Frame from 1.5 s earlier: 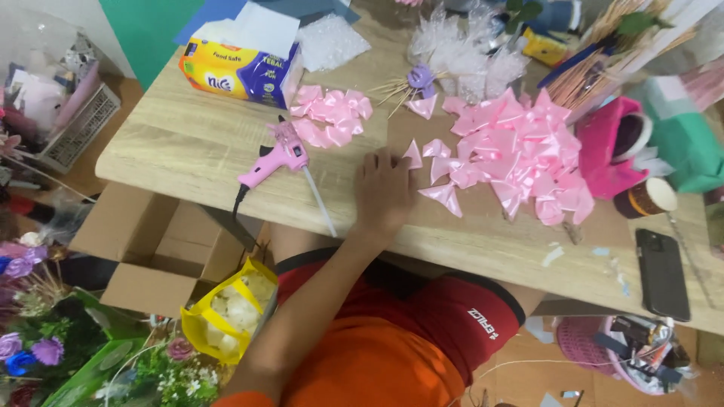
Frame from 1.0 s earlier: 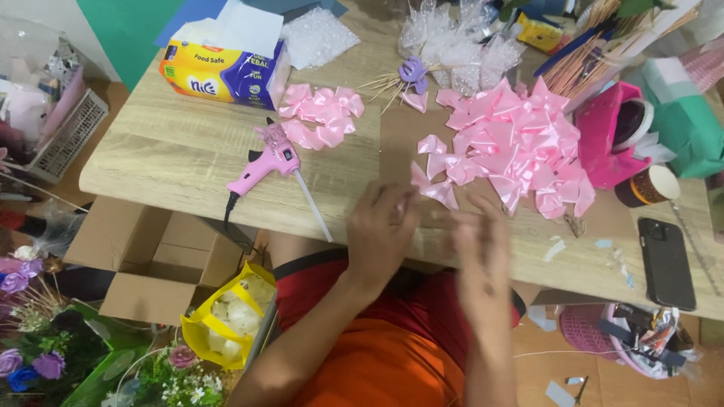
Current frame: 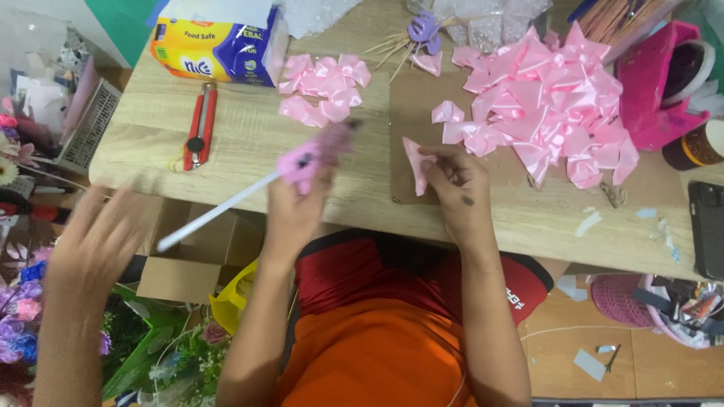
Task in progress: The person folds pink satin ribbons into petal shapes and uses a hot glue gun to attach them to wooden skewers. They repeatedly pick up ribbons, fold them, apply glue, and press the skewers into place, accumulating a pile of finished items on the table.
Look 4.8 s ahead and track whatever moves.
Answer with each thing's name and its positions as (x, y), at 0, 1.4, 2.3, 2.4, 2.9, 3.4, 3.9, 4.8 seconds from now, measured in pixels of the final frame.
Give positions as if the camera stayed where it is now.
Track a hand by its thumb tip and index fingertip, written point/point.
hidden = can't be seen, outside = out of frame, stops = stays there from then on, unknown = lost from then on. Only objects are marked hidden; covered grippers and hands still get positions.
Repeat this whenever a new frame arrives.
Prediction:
pink hot glue gun: (310, 159) (378, 181) (392, 187) (392, 186) (389, 185) (329, 157) (285, 161) (278, 156)
pink satin ribbon petal: (416, 164) (433, 161) (439, 150) (440, 150) (441, 152) (451, 153) (440, 160) (441, 231)
left hand: (330, 169)/(332, 162) (401, 184)/(375, 187) (411, 195)/(389, 190) (410, 194)/(388, 188) (408, 193)/(384, 189) (338, 174)/(327, 157) (288, 182)/(263, 164) (449, 286)/(443, 249)
right hand: (424, 165)/(423, 152) (436, 159)/(441, 149) (443, 155)/(449, 145) (442, 155)/(449, 144) (448, 153)/(455, 142) (461, 151)/(468, 142) (451, 158)/(459, 152) (454, 230)/(473, 217)

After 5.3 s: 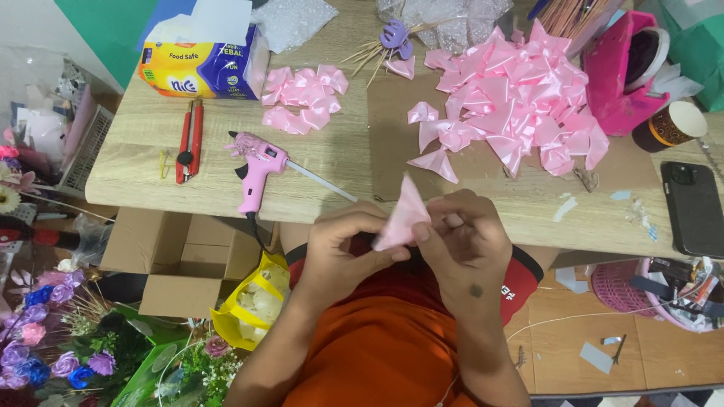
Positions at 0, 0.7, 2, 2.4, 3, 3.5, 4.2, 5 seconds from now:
pink satin ribbon petal: (404, 217) (402, 195) (415, 204) (424, 207) (418, 212) (412, 214) (400, 216) (403, 213)
left hand: (411, 248)/(403, 236) (348, 222)/(334, 222) (405, 221)/(407, 213) (409, 233)/(404, 207) (400, 243)/(403, 215) (400, 252)/(401, 217) (397, 249)/(394, 219) (391, 246)/(381, 243)
right hand: (417, 224)/(435, 203) (430, 197)/(422, 187) (422, 222)/(416, 207) (421, 217)/(418, 219) (416, 221)/(420, 218) (408, 221)/(415, 218) (396, 223)/(403, 222) (403, 218)/(409, 216)

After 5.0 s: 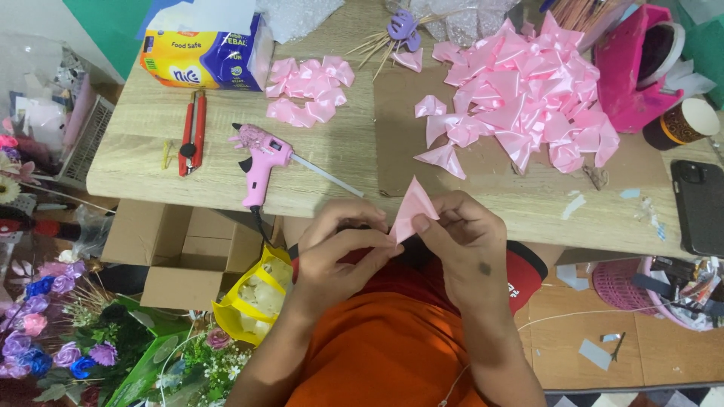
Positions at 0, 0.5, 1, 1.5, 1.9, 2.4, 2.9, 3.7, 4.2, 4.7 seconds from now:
pink satin ribbon petal: (413, 209) (410, 215) (402, 222) (401, 222) (398, 225) (409, 209) (417, 231) (417, 224) (403, 224) (401, 221)
left hand: (401, 242)/(392, 239) (396, 235)/(397, 238) (399, 232)/(398, 236) (391, 233)/(371, 234) (391, 231)/(346, 224) (402, 228)/(397, 217) (404, 238)/(400, 231) (420, 236)/(421, 230) (419, 239)/(418, 238) (414, 240)/(411, 241)
right hand: (413, 214)/(419, 212) (409, 219)/(415, 216) (403, 224)/(407, 219) (403, 226)/(404, 221) (395, 228)/(397, 223) (410, 218)/(414, 217) (429, 226)/(427, 209) (463, 226)/(418, 220) (422, 230)/(412, 224) (413, 232)/(410, 227)

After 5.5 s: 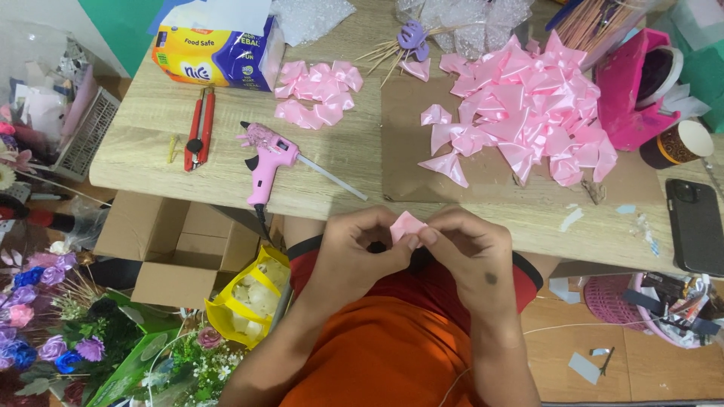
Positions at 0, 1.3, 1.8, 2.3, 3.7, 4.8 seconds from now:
pink hot glue gun: (271, 150) (271, 150) (271, 150) (271, 150) (276, 147) (402, 186)
pink satin ribbon petal: (406, 227) (407, 205) (412, 207) (408, 220) hidden hidden
pink satin ribbon petal: (447, 166) (447, 166) (447, 166) (447, 166) (444, 176) (447, 144)
left hand: (416, 240)/(414, 241) (416, 221)/(418, 218) (418, 222)/(414, 227) (409, 237)/(407, 233) (281, 173)/(239, 139) (408, 187)/(394, 184)
right hand: (417, 229)/(413, 236) (430, 221)/(417, 229) (425, 224)/(412, 229) (420, 219)/(414, 224) (446, 187)/(466, 171) (440, 158)/(451, 145)

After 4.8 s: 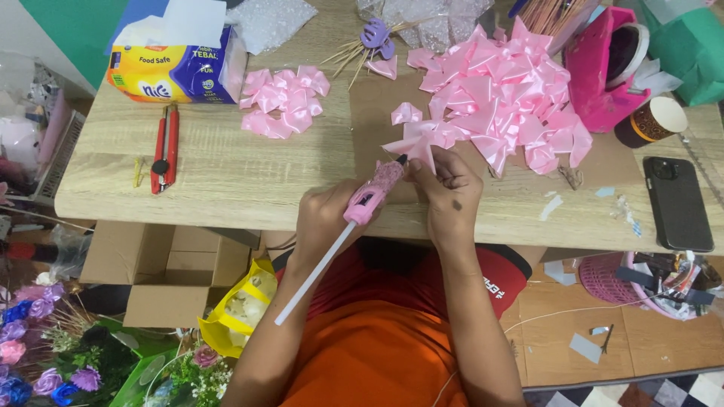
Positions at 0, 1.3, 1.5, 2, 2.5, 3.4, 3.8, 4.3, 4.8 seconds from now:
pink hot glue gun: (371, 194) (362, 168) (366, 159) (324, 173) (351, 158) (367, 219) (369, 218) (358, 211) (361, 162)
pink satin ribbon petal: (415, 147) (426, 145) (420, 155) (409, 172) (394, 198) (414, 174) (412, 174) (416, 180) (441, 188)
left hand: (379, 194)/(365, 192) (348, 188)/(345, 156) (351, 183)/(350, 150) (379, 177)/(357, 152) (375, 173)/(365, 166) (399, 225)/(362, 229) (401, 226)/(362, 233) (384, 211)/(354, 213) (353, 184)/(348, 148)
right hand: (411, 160)/(421, 146) (429, 159)/(443, 141) (419, 170)/(439, 144) (410, 183)/(426, 156) (402, 207)/(398, 190) (414, 196)/(420, 169) (413, 196)/(420, 168) (419, 199)/(427, 170) (438, 209)/(462, 162)

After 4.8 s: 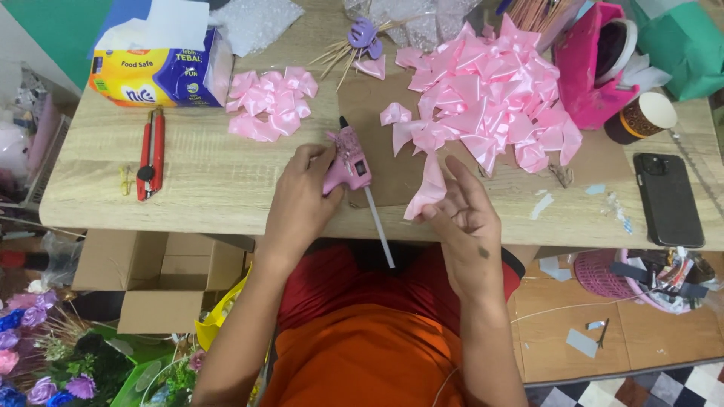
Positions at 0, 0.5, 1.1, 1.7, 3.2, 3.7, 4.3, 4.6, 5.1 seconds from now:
pink hot glue gun: (348, 163) (334, 170) stops
pink satin ribbon petal: (429, 189) (395, 221) (379, 220) (381, 222) (376, 230) (370, 228) (372, 229) (367, 229) (366, 235)
left hand: (341, 185)/(335, 150) (371, 251)/(367, 214) (360, 237)/(361, 237) (368, 249)/(368, 242) (368, 255)/(362, 252) (369, 271)/(363, 266) (361, 252)/(358, 247) (357, 245)/(352, 243) (357, 248)/(328, 229)
right hand: (426, 209)/(449, 161) (381, 238)/(409, 170) (381, 234)/(422, 196) (387, 239)/(395, 223) (377, 241)/(418, 213) (379, 235)/(426, 199) (371, 238)/(420, 209) (369, 241)/(413, 213) (366, 250)/(397, 211)

